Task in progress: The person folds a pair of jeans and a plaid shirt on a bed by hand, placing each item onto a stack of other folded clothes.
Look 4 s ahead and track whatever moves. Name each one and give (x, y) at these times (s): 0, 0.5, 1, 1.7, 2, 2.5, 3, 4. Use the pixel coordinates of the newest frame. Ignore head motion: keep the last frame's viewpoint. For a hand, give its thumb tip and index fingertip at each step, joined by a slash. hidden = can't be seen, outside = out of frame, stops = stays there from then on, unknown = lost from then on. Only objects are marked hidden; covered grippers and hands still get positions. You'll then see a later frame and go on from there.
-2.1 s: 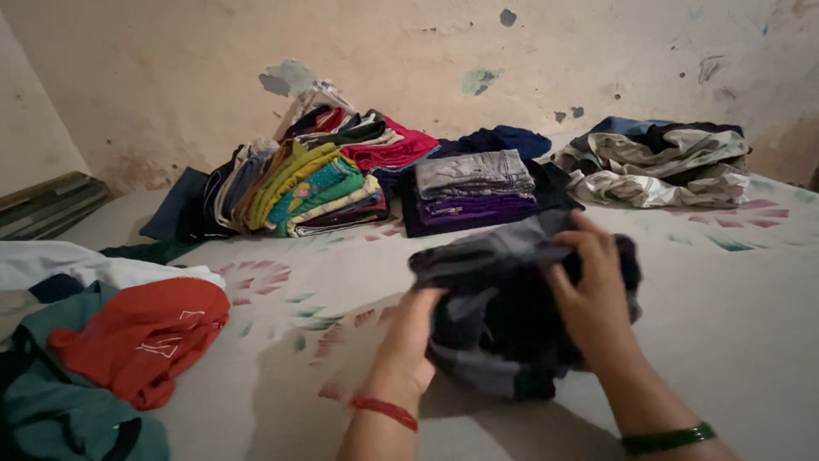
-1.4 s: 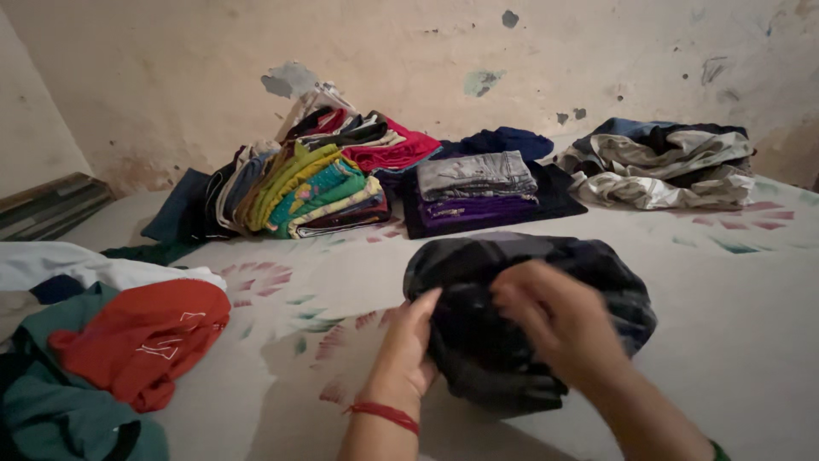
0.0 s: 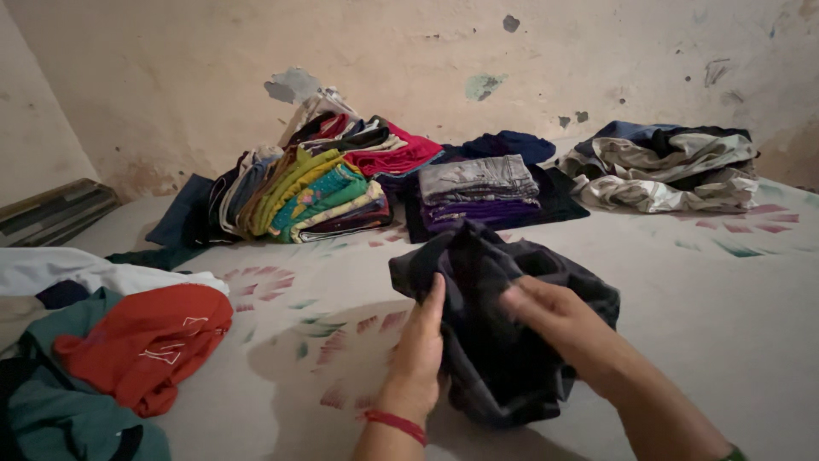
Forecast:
dark grey plaid shirt: (505, 327) (502, 317) (487, 294) (451, 401) outside (523, 447) outside outside
left hand: (434, 278)/(454, 276) (388, 286)/(395, 276) (302, 272)/(307, 258) (238, 212)/(241, 184) (398, 300)/(435, 258) outside/(400, 441) outside/(417, 414) (451, 443)/(426, 397)
right hand: (509, 293)/(497, 298) (609, 243)/(621, 251) (689, 209)/(682, 218) (618, 196)/(627, 143) (471, 350)/(460, 286) (616, 330)/(641, 286) outside/(435, 460) (764, 282)/(707, 340)

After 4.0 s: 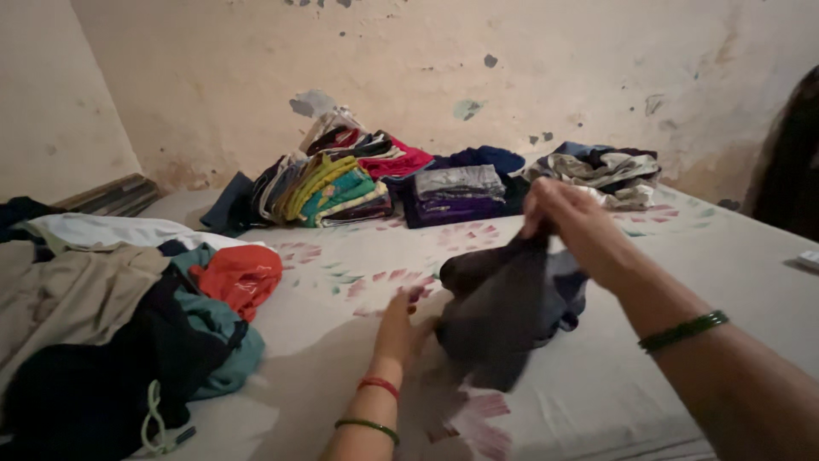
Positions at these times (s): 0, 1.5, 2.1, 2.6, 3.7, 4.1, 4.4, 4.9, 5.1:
dark grey plaid shirt: (509, 305) (520, 224) (476, 174) (481, 173) (582, 293) (584, 284) (579, 298) stops
left hand: (432, 312)/(418, 290) (389, 159)/(379, 156) (329, 108)/(317, 95) (366, 103)/(352, 92) (523, 360)/(535, 363) (436, 291)/(433, 291) (475, 307)/(467, 289) (476, 319)/(464, 307) (474, 320)/(461, 310)
right hand: (538, 187)/(529, 216) (641, 151)/(637, 143) (636, 68)/(637, 62) (643, 86)/(644, 77) (470, 315)/(468, 297) (499, 300)/(493, 289) (504, 298)/(509, 274) (534, 271)/(533, 274) (539, 267)/(548, 254)

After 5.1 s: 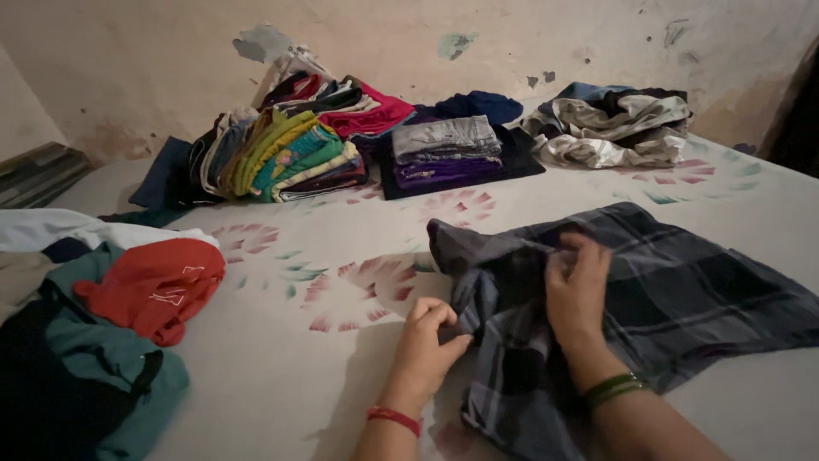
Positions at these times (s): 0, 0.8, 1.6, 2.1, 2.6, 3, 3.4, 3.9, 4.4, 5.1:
dark grey plaid shirt: (614, 305) (616, 310) (601, 308) (600, 293) (602, 292) (601, 300) stops
left hand: (468, 339)/(451, 326) (482, 297)/(466, 287) (440, 289)/(439, 280) (485, 294)/(478, 274) (453, 287)/(447, 285) (461, 289)/(455, 269) (450, 281)/(460, 273) (465, 299)/(447, 265) (440, 271)/(446, 273) (458, 308)/(427, 267)
right hand: (550, 263)/(562, 246) (499, 289)/(502, 280) (503, 291)/(497, 290) (514, 283)/(506, 278) (519, 271)/(508, 276) (494, 296)/(497, 278) (490, 305)/(494, 290) (520, 291)/(509, 285) (512, 295)/(501, 286) (505, 288)/(486, 276)

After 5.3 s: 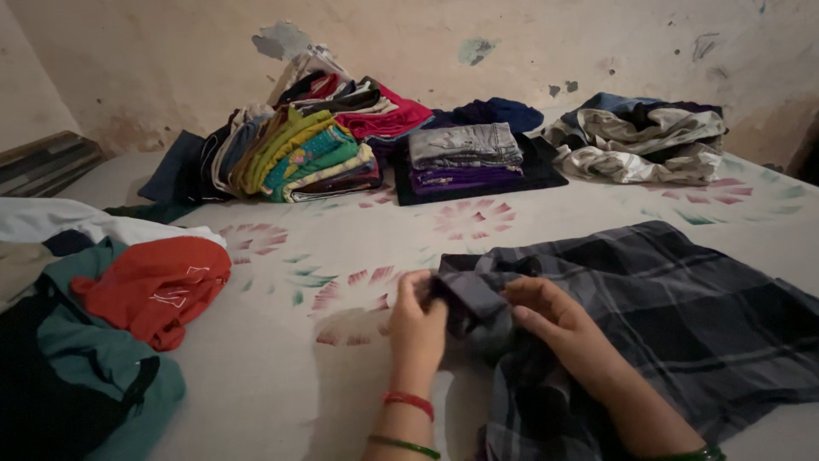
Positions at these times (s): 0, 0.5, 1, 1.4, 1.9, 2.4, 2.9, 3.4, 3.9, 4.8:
dark grey plaid shirt: (627, 323) (627, 330) (623, 316) (645, 312) (642, 325) (616, 321) (451, 336) (452, 326) (448, 333) (447, 358)
left hand: (441, 298)/(429, 277) (435, 298)/(440, 274) (454, 285)/(462, 270) (451, 288)/(464, 272) (438, 276)/(422, 267) (419, 326)/(419, 315) (257, 334)/(209, 320) (297, 375)/(302, 389) (312, 375)/(314, 370) (263, 457)/(259, 418)
right hand: (519, 312)/(508, 290) (532, 299)/(530, 287) (523, 318)/(476, 299) (539, 318)/(519, 304) (498, 302)/(514, 282) (491, 365)/(478, 345) (581, 431)/(556, 397) (659, 398)/(652, 367) (663, 354)/(685, 363) (723, 405)/(706, 388)

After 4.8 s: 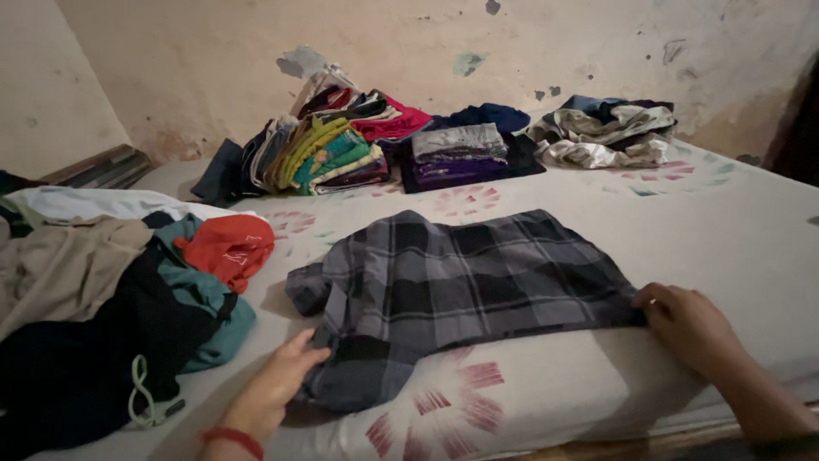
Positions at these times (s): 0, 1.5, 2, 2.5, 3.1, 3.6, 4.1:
dark grey plaid shirt: (454, 288) (451, 282) (439, 279) (435, 269) (432, 278) (430, 277) (417, 265)
left hand: (329, 353)/(320, 337) (355, 235)/(341, 248) (364, 247)/(371, 232) (357, 235)/(365, 214) (349, 248)/(353, 239) (345, 256)/(346, 247) (372, 229)/(362, 209)
right hand: (649, 311)/(640, 303) (460, 229)/(464, 229) (421, 264)/(412, 254) (403, 216)/(405, 231) (380, 260)/(382, 246) (382, 245)/(384, 241) (380, 217)/(373, 199)

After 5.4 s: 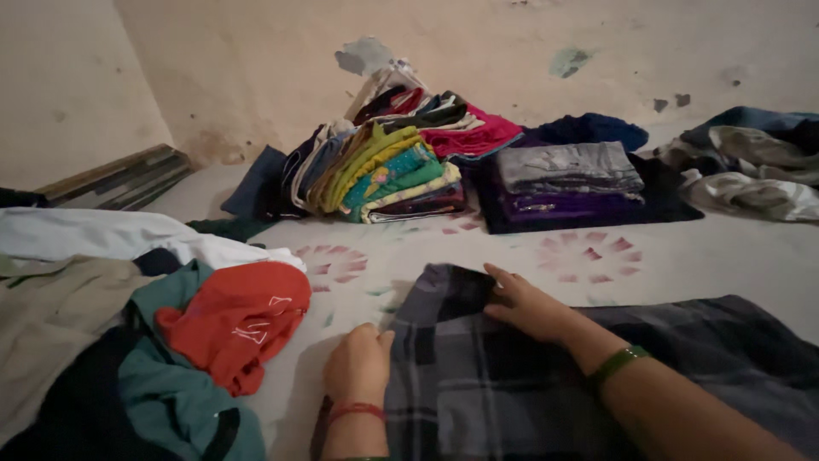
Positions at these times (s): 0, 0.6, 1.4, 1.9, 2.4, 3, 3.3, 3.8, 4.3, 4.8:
dark grey plaid shirt: (544, 384) (562, 399) (619, 436) (578, 432) (564, 422) (547, 417) (545, 415) (548, 411) (572, 418) (575, 420)
left hand: (390, 334)/(375, 346) (495, 351)/(478, 321) (615, 361)/(582, 337) (700, 411)/(671, 367) (737, 411)/(745, 407) (624, 392)/(612, 353) (632, 395)/(615, 341) (625, 382)/(599, 326) (661, 385)/(648, 328) (687, 389)/(674, 328)
right hand: (489, 310)/(487, 263) (696, 308)/(693, 298) outside outside (766, 365)/(753, 350) (723, 353)/(704, 340) (715, 373)/(679, 343) (729, 385)/(676, 348) outside/(786, 378) outside

